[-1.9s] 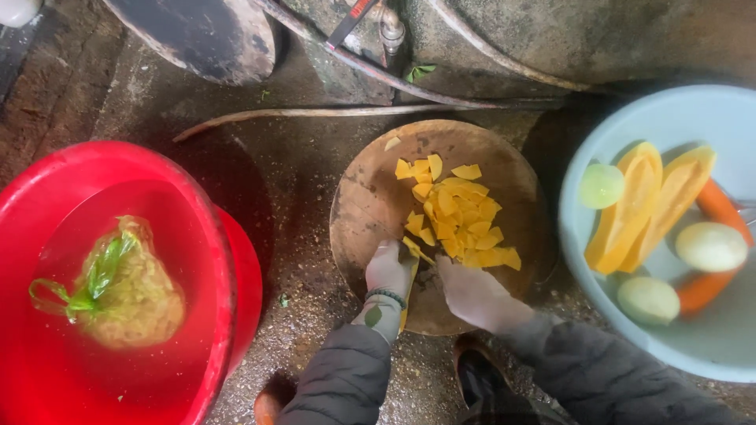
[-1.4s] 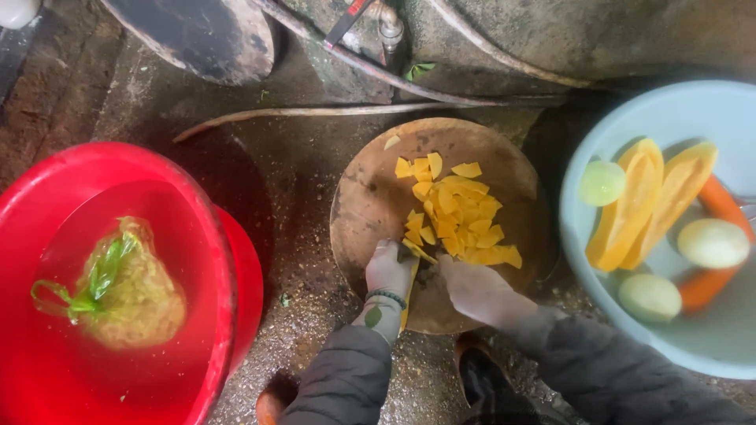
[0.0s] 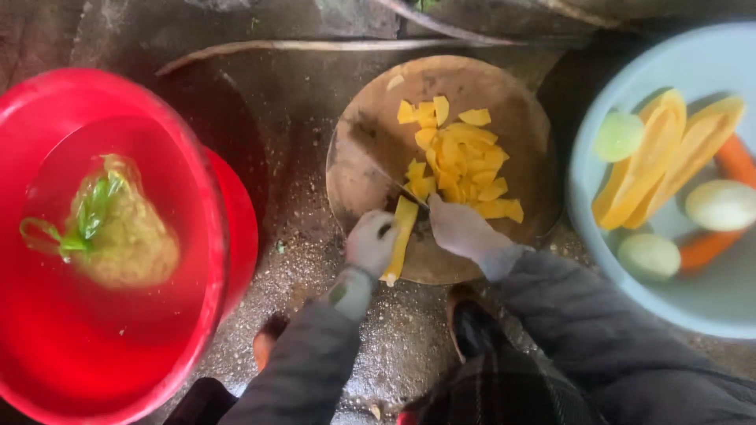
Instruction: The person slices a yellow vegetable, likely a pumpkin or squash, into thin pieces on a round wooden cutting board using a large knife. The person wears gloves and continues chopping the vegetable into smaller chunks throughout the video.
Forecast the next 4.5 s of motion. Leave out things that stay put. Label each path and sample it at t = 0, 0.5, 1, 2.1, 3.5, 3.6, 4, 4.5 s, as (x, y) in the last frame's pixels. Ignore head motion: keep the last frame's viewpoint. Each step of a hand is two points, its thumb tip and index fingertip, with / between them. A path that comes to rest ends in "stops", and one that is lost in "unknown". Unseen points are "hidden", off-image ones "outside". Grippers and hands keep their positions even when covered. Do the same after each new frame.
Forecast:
large kitchen knife: (399, 185) (390, 178) (398, 174) (411, 203) (408, 206) (394, 187) (418, 219) (416, 220)
yellow squash strip: (399, 240) (397, 240) (401, 226) (375, 220) (377, 224) stops
left hand: (399, 230)/(394, 220) (377, 309)/(369, 314) (414, 253)/(399, 235) (408, 215)/(404, 207) stops
right hand: (437, 220)/(431, 201) (429, 216)/(435, 205) (428, 217)/(436, 205) (464, 255)/(454, 235) (457, 271)/(449, 251) (443, 251)/(436, 232) (450, 271)/(449, 260) (449, 262)/(442, 254)

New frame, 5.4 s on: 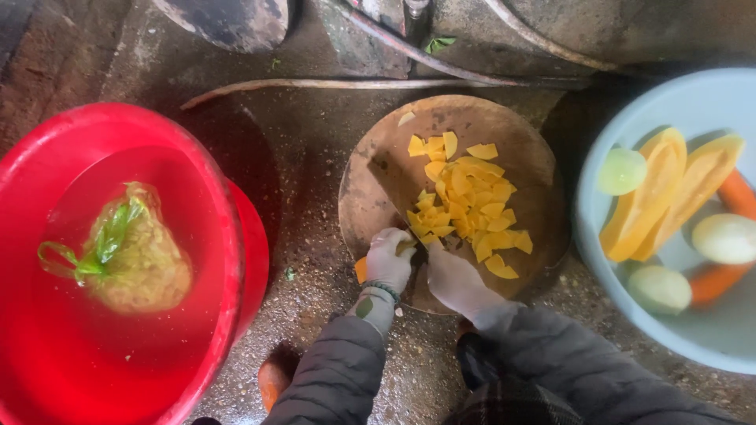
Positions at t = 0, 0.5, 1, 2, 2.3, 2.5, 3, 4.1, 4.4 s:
large kitchen knife: (404, 213) (430, 226) (410, 224) (403, 234) (401, 215) (420, 248) (417, 250) (425, 236) (405, 229)
yellow squash strip: (386, 256) (388, 253) (389, 255) (385, 255) (387, 257) (387, 255) (388, 254) (399, 242) (396, 244)
right hand: (438, 276)/(434, 267) (458, 266)/(456, 258) (443, 286)/(440, 271) (450, 306)/(450, 284) (437, 276)/(437, 258) (457, 309)/(455, 292) (454, 301)/(448, 284) (467, 291)/(460, 289) (460, 281)/(457, 280)

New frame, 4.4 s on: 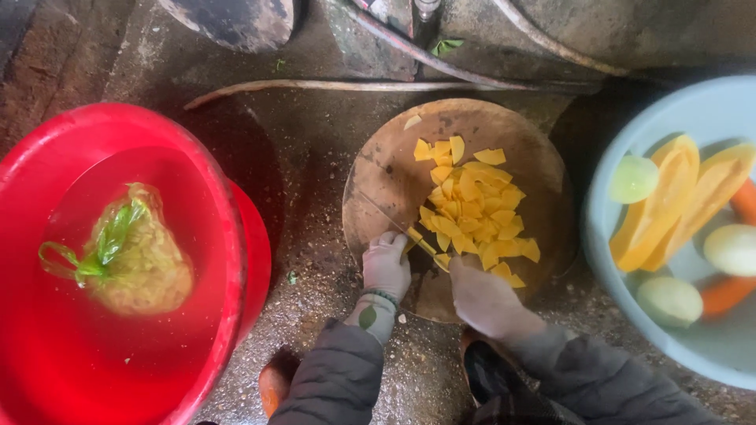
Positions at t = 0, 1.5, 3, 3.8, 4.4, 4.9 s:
large kitchen knife: (409, 234) (394, 212) (403, 233) (423, 214) (435, 245) (407, 207)
yellow squash strip: (399, 248) (399, 247) (395, 250) (396, 249) (414, 241) (411, 242)
left hand: (404, 254)/(406, 242) (406, 253)/(407, 241) (409, 256)/(401, 244) (394, 266)/(399, 246) (415, 252)/(410, 240) (416, 251)/(415, 234)
right hand: (465, 288)/(461, 287) (433, 267)/(429, 247) (434, 287)/(432, 277) (438, 263)/(444, 256) (470, 292)/(467, 282) (433, 258)/(439, 239)

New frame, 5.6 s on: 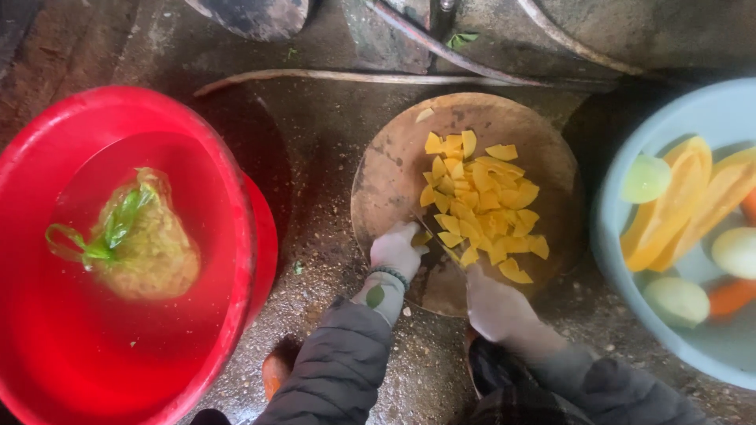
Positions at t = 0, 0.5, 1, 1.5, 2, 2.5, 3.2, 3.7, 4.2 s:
large kitchen knife: (437, 240) (438, 241) (435, 233) (428, 214) (413, 217) (402, 209) (419, 223) (411, 220) (401, 217)
yellow squash strip: (418, 238) (417, 237) (414, 237) (415, 240) (413, 242) (409, 242) stops
right hand: (471, 287)/(469, 284) (455, 274)/(455, 258) (463, 287)/(456, 275) (456, 273)/(451, 267) (446, 270)/(441, 264) (441, 263)/(436, 259) (449, 283)/(447, 273) (444, 273)/(441, 260) (436, 269)/(434, 260)

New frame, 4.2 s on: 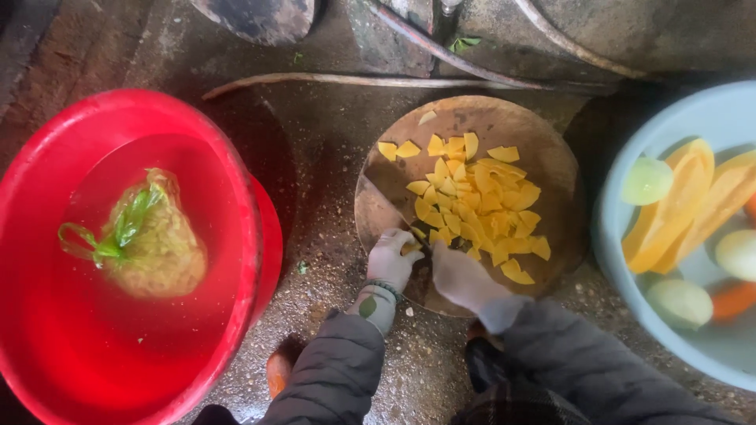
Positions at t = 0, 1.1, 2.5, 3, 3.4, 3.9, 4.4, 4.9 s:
large kitchen knife: (404, 218) (400, 225) (409, 232) (403, 231) (422, 228) (420, 232) (425, 230) (418, 238)
right hand: (439, 270)/(437, 261) (437, 274)/(436, 264) (439, 284)/(444, 284) (431, 279)/(438, 280) (448, 267)/(455, 270) (453, 281)/(460, 288) (457, 276)/(461, 275) (453, 279)/(452, 271)

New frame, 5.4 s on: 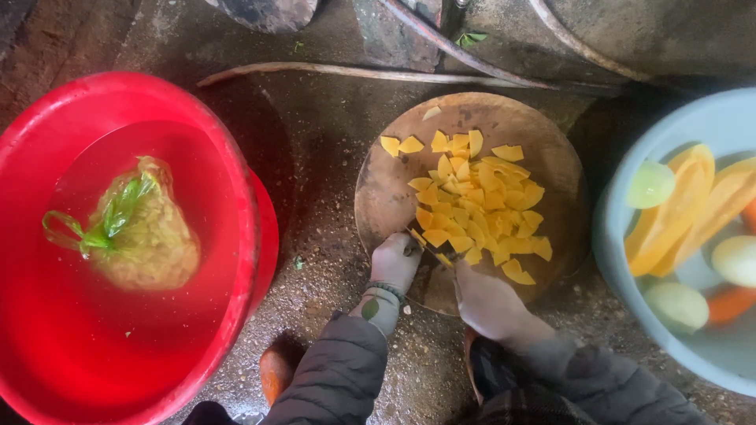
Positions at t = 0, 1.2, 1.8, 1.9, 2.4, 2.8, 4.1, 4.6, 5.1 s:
large kitchen knife: (430, 246) (421, 233) (421, 247) (421, 247) (430, 247) (434, 237) (439, 227) (439, 225) (432, 217)
yellow squash strip: (415, 241) (412, 238) (416, 227) (417, 225) (420, 216) (404, 220) (423, 227) stops
left hand: (420, 248)/(415, 248) (418, 247)/(408, 236) (421, 243)/(424, 240) (422, 240)/(424, 234) (410, 214)/(423, 216) (392, 221)/(397, 207) (419, 221)/(418, 217) stops
right hand: (461, 300)/(459, 294) (454, 273)/(455, 276) (454, 273)/(449, 259) (452, 273)/(449, 261) (460, 279)/(453, 264) (450, 284)/(456, 275) (464, 271)/(464, 274) (462, 275)/(463, 275) (456, 263)/(460, 266)

